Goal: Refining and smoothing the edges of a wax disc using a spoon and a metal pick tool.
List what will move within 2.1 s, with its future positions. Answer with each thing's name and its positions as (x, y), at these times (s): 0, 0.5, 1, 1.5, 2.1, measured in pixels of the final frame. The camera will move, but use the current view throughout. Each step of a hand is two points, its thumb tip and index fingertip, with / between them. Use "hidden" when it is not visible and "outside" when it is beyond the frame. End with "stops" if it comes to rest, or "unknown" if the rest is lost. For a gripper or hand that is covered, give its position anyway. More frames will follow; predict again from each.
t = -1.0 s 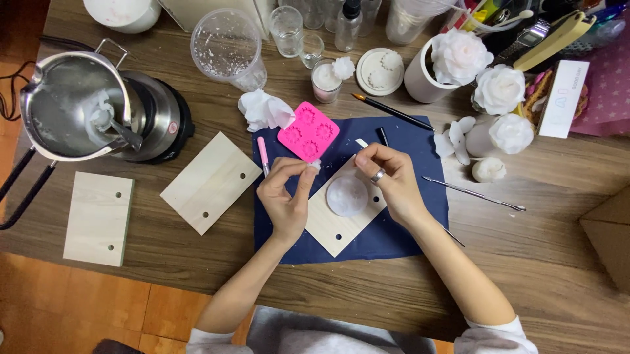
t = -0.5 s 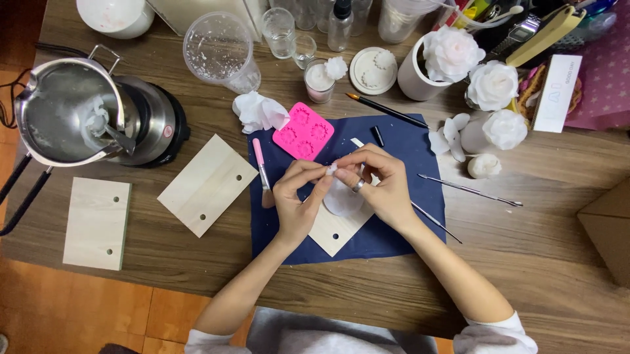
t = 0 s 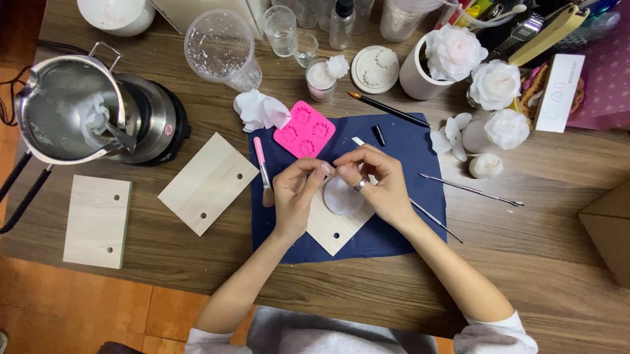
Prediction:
small white wax scrap: (329, 170) (208, 138) (56, 99) hidden hidden
left hand: (327, 168)/(334, 168) (279, 155)/(282, 161) (40, 98)/(45, 84) (269, 164)/(257, 181) (306, 158)/(302, 170)
right hand: (338, 167)/(336, 163) (347, 157)/(341, 159) (361, 170)/(353, 172) (465, 146)/(448, 184) (401, 156)/(410, 170)

